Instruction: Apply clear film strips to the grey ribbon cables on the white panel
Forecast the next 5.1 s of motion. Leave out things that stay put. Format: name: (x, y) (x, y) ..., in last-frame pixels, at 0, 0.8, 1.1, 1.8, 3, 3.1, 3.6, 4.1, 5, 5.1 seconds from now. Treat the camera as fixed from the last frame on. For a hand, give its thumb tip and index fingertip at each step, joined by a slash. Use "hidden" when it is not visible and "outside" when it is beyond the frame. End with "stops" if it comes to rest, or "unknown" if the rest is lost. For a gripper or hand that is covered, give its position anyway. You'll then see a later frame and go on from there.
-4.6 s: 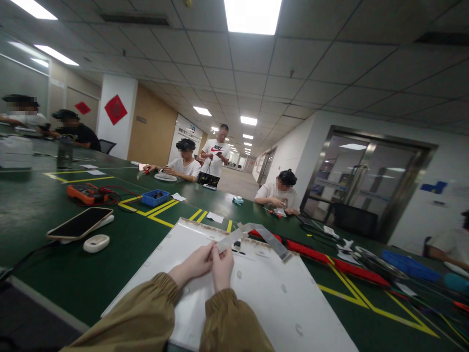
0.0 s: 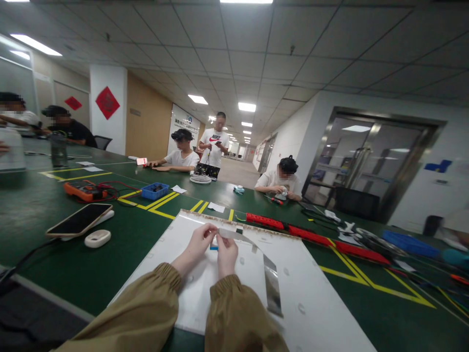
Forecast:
grey flat ribbon cable: (253, 244) (245, 240) (235, 230) (228, 220) (228, 236) (228, 237) (223, 235) stops
left hand: (215, 232)/(216, 232) (210, 227)/(213, 227) (199, 221)/(201, 220) (188, 217)/(191, 216) (211, 235)/(220, 237) (213, 239)/(222, 242) (219, 239)/(226, 234) stops
right hand: (219, 234)/(218, 237) (229, 230)/(228, 233) (236, 230)/(237, 230) (242, 232)/(243, 231) (240, 234)/(239, 233) (238, 234)/(238, 233) (231, 229)/(232, 231) (229, 228)/(226, 233) (224, 232)/(221, 236) (223, 232)/(220, 236)

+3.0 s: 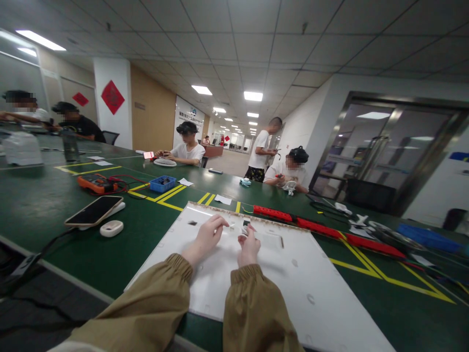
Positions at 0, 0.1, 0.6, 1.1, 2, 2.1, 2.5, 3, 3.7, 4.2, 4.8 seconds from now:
left hand: (219, 227)/(228, 229) (222, 230)/(231, 234) (228, 230)/(234, 226) (230, 230)/(235, 224) (229, 229)/(232, 224) (228, 228)/(232, 224) (228, 227)/(233, 226) (230, 229)/(233, 229) (231, 232)/(234, 225) (226, 234)/(234, 224) (225, 232)/(227, 228)
right hand: (248, 226)/(248, 225) (247, 226)/(246, 225) (240, 221)/(240, 223) (237, 220)/(234, 225) (232, 224)/(229, 228) (231, 224)/(229, 227) (231, 223)/(227, 227) (232, 220)/(226, 231) (230, 222)/(227, 233) (227, 223)/(225, 235) (225, 226)/(223, 234)

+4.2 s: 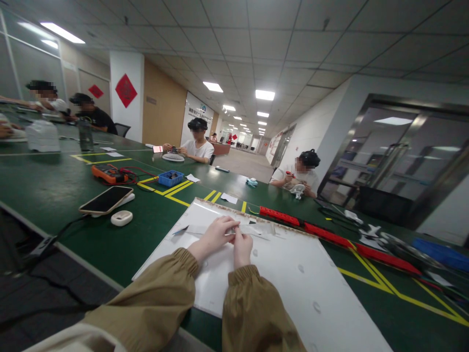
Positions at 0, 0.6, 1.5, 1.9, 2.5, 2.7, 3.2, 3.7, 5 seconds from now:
grey flat ribbon cable: (237, 229) (237, 227) (229, 222) (231, 230) (237, 232) (240, 231) (243, 231) (238, 226) (243, 232)
left hand: (232, 234)/(241, 224) (232, 232)/(234, 228) (227, 226)/(229, 227) (230, 229)/(232, 230) (231, 230)/(237, 223) (233, 231)/(236, 222) (233, 233)/(238, 227) (227, 224)/(231, 225) (233, 233)/(238, 235)
right hand: (234, 223)/(231, 235) (232, 225)/(229, 233) (226, 223)/(227, 228) (231, 223)/(235, 221) (245, 230)/(246, 226) (247, 231)/(248, 227) (248, 230)/(248, 227) (236, 227)/(238, 225) (249, 231)/(248, 236)

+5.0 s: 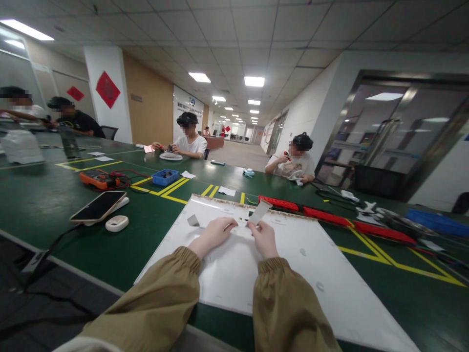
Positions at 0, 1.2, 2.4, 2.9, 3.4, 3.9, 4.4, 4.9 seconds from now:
grey flat ribbon cable: (243, 223) (243, 241) (243, 237) (243, 238) (241, 239) (240, 237) (229, 235) (229, 234)
left hand: (233, 226)/(238, 227) (234, 234)/(237, 234) (237, 240)/(237, 242) (241, 247)/(240, 238) (238, 241)/(239, 241) (239, 239)/(238, 241) (201, 207)/(202, 210) (212, 221)/(212, 224)
right hand: (249, 222)/(249, 227) (297, 218)/(280, 219) (261, 228)/(259, 230) (248, 238)/(246, 239) (245, 239)/(245, 239) (244, 239)/(243, 234) (236, 241)/(232, 233) (238, 236)/(234, 231)

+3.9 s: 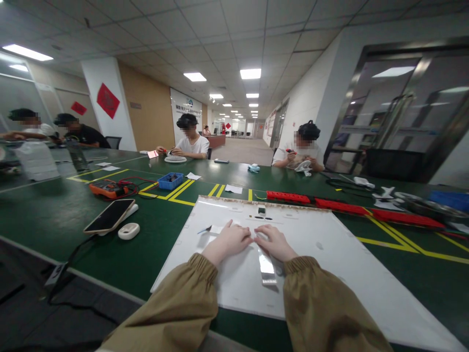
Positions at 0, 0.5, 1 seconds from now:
grey flat ribbon cable: (252, 236) (241, 234) (240, 233)
left hand: (252, 238)/(251, 240) (210, 208)/(211, 211) (222, 221)/(222, 224)
right hand: (256, 238)/(255, 232) (249, 240)/(244, 232) (250, 234)/(245, 230)

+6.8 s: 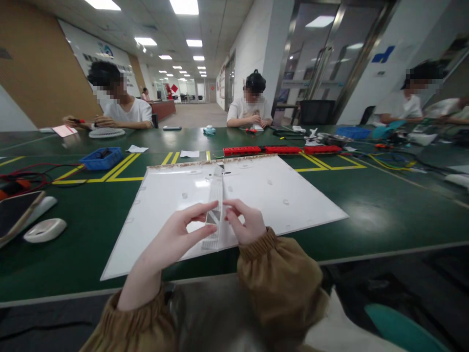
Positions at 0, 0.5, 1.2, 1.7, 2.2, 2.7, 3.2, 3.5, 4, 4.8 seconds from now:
grey flat ribbon cable: (217, 200) (210, 210) (210, 215) (214, 215) (210, 214) (210, 214) (211, 215) (212, 218) (212, 223) (218, 221)
left hand: (217, 226)/(219, 203) (221, 239)/(221, 215) (214, 233)/(217, 213) (215, 236)/(222, 217) (219, 237)/(217, 213) (218, 236)/(217, 214) (220, 237)/(220, 217) (218, 239)/(227, 226) (214, 234)/(201, 202) (215, 238)/(221, 217)
right hand: (229, 208)/(221, 204) (234, 235)/(216, 228) (225, 248)/(217, 220) (220, 256)/(222, 222) (224, 250)/(222, 224) (230, 244)/(221, 228) (233, 244)/(228, 219) (233, 247)/(229, 223) (236, 251)/(229, 228) (236, 249)/(230, 233)

